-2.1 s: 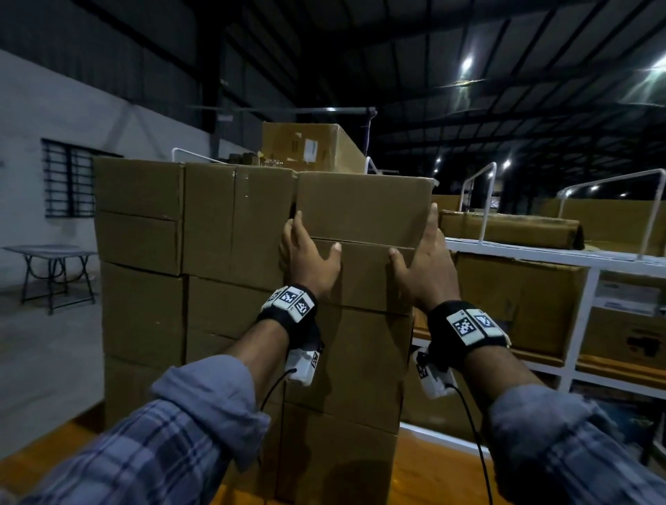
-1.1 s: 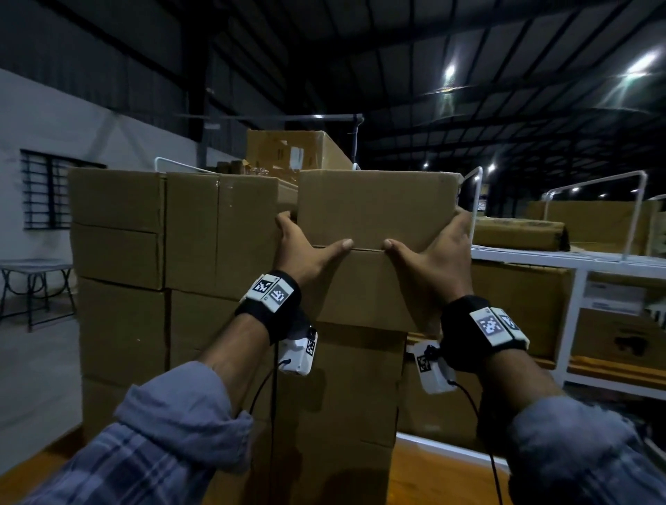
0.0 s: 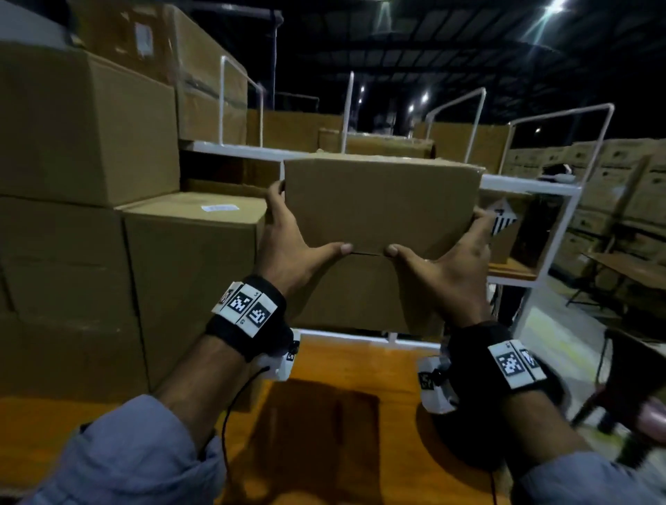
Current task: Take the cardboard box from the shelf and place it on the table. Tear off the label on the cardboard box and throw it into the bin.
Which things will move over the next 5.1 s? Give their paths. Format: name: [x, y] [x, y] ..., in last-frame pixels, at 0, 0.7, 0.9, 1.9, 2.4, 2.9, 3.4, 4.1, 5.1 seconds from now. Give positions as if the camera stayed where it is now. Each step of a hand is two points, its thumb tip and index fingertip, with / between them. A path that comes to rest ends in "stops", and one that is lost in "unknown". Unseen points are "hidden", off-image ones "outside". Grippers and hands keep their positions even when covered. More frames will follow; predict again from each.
small brown cardboard box: [375, 248] [361, 356] [354, 371] [350, 376] [346, 380] [352, 385] [348, 391] [344, 391] [342, 389]
white barcode label: hidden [356, 296] [353, 317] [354, 339] [350, 343] [353, 344] [345, 349] stops
left hand: [347, 247]/[285, 182] [342, 376]/[274, 317] [339, 397]/[283, 329] [322, 344]/[315, 334] [319, 339]/[315, 331] [326, 341]/[308, 327] [310, 342]/[325, 324] [312, 338]/[322, 322] [321, 344]/[322, 325]
right hand: [394, 246]/[461, 207] [376, 373]/[431, 317] [375, 393]/[428, 331] [356, 372]/[380, 359] [361, 375]/[377, 378] [376, 385]/[385, 371] [347, 376]/[363, 347] [353, 354]/[353, 329] [350, 341]/[349, 338]

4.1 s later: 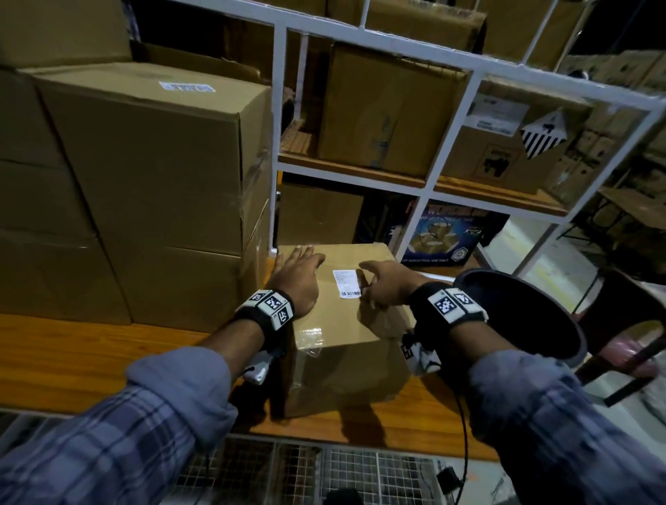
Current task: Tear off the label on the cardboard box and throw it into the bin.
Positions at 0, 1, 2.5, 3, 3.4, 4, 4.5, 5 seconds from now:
left hand: [312, 268]/[324, 250] [322, 275]/[324, 253] [329, 284]/[324, 251] [325, 302]/[322, 258] [324, 299]/[320, 263] [325, 298]/[321, 260] stops
right hand: [359, 289]/[360, 260] [355, 274]/[354, 270] [349, 279]/[360, 265] [348, 279]/[359, 261] [353, 278]/[358, 271] [355, 275]/[362, 272] [364, 277]/[363, 273] [365, 277]/[364, 273]

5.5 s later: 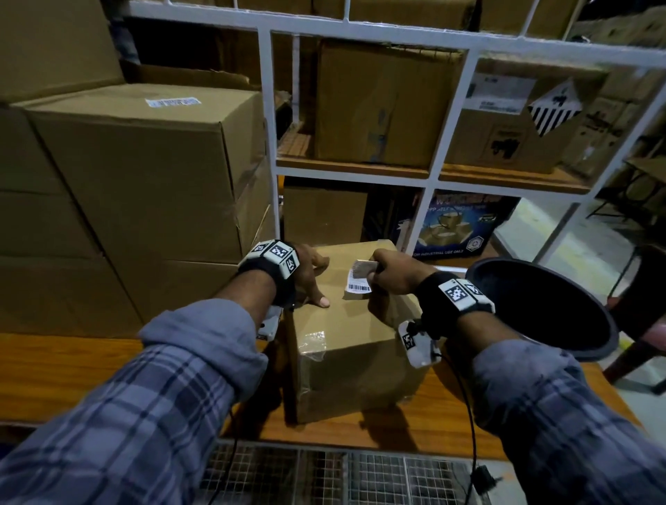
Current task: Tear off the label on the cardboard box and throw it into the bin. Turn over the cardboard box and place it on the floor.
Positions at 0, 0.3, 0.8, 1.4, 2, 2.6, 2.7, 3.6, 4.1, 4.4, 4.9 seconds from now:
small brown cardboard box: [351, 330] [354, 331] [356, 330] [361, 334] [392, 321] stops
white barcode label: [361, 277] [359, 282] [366, 284] [388, 282] [535, 293] [538, 323] [534, 325] [529, 321] hidden hidden hidden
left hand: [330, 306]/[326, 257] [325, 301]/[324, 257] [328, 301]/[325, 255] [325, 301]/[323, 263] [499, 282]/[491, 250] [509, 325]/[489, 286] [511, 326]/[491, 285] [510, 322]/[489, 287] [509, 322]/[489, 287] [508, 318]/[486, 291] [419, 295]/[403, 284]
right hand: [368, 274]/[369, 266] [373, 277]/[372, 270] [381, 277]/[378, 276] [406, 281]/[403, 283] [542, 298]/[559, 295] [553, 317]/[539, 312] [555, 319]/[536, 307] [543, 321]/[554, 320] [547, 318]/[553, 318] [551, 316]/[554, 317] [511, 320]/[517, 322]

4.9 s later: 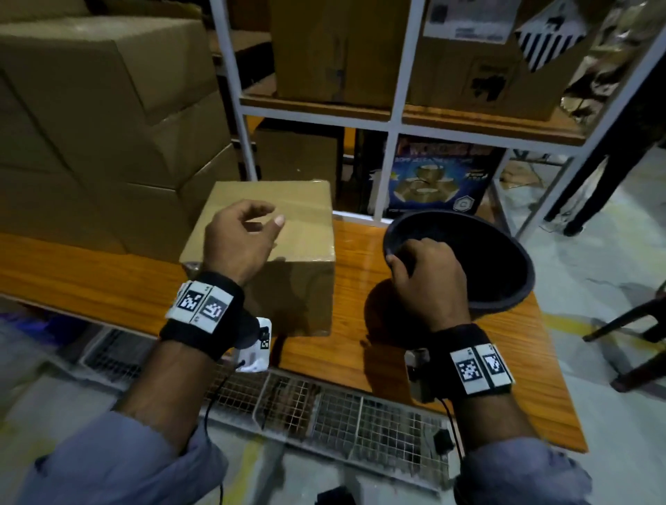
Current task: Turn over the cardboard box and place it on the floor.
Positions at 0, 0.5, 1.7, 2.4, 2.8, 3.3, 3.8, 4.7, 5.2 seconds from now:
small brown cardboard box: [276, 255] [244, 256] [253, 242] [260, 247] [241, 257] [240, 259] [252, 272] [249, 285] [224, 302]
left hand: [281, 218]/[273, 207] [196, 250]/[200, 253] [193, 201]/[194, 197] [209, 197]/[217, 179] [207, 220]/[196, 203] [215, 238]/[151, 221] [213, 232]/[201, 221] [210, 264]/[206, 218] [180, 302]/[172, 234]
right hand: [390, 257]/[401, 262] [268, 269]/[296, 244] [258, 281]/[320, 242] [270, 264]/[344, 187] [285, 218]/[324, 217] [261, 245]/[300, 236] [268, 254]/[316, 227] [266, 259]/[315, 227] [253, 297]/[304, 249]

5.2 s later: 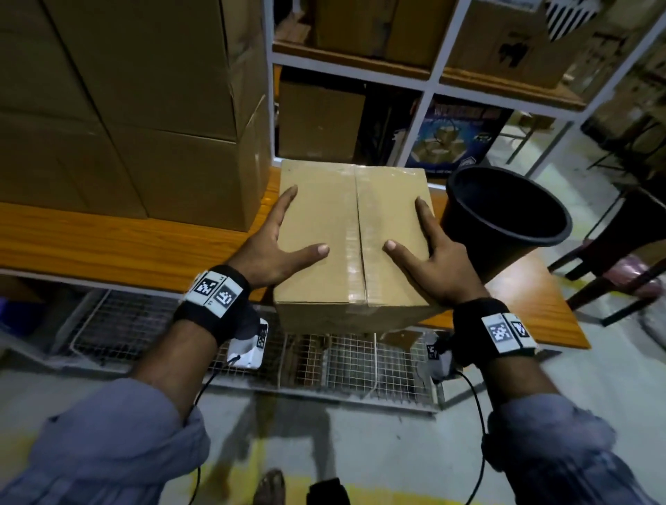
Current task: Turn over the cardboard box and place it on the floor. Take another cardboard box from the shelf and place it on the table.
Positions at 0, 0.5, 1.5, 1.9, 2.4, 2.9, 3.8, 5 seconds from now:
small brown cardboard box: [356, 247] [358, 272] [434, 483] [442, 481] [392, 454] [364, 452] [359, 433] [359, 433]
left hand: [329, 246]/[295, 182] [324, 287]/[297, 208] [401, 427]/[416, 358] [405, 432]/[427, 391] [366, 418]/[391, 407] [342, 418]/[361, 416] [400, 432]/[415, 434] outside
right hand: [391, 239]/[426, 195] [394, 291]/[445, 244] outside outside [382, 483]/[416, 504] [352, 468]/[378, 488] [395, 479]/[408, 474] [56, 143]/[84, 121]

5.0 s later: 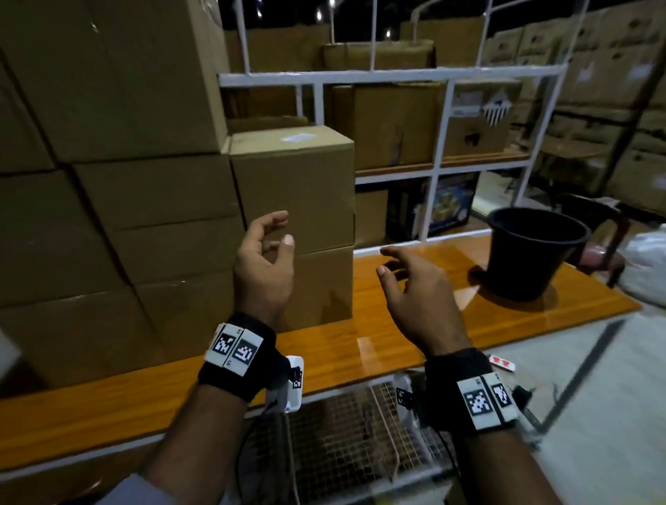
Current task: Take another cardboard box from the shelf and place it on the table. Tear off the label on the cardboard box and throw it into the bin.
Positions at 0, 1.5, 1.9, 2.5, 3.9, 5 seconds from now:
brown cardboard box with QR label: [295, 193] [317, 181] [325, 182] [344, 159] [460, 232] [429, 256]
left hand: [286, 237]/[282, 213] [281, 138]/[252, 132] [282, 132]/[266, 126] [321, 118]/[285, 101] [434, 221]/[409, 197] [405, 247]/[398, 229]
right hand: [382, 264]/[382, 247] [354, 139]/[352, 138] [365, 137]/[367, 132] [395, 131]/[386, 112] [508, 221]/[501, 203] [457, 240]/[447, 223]

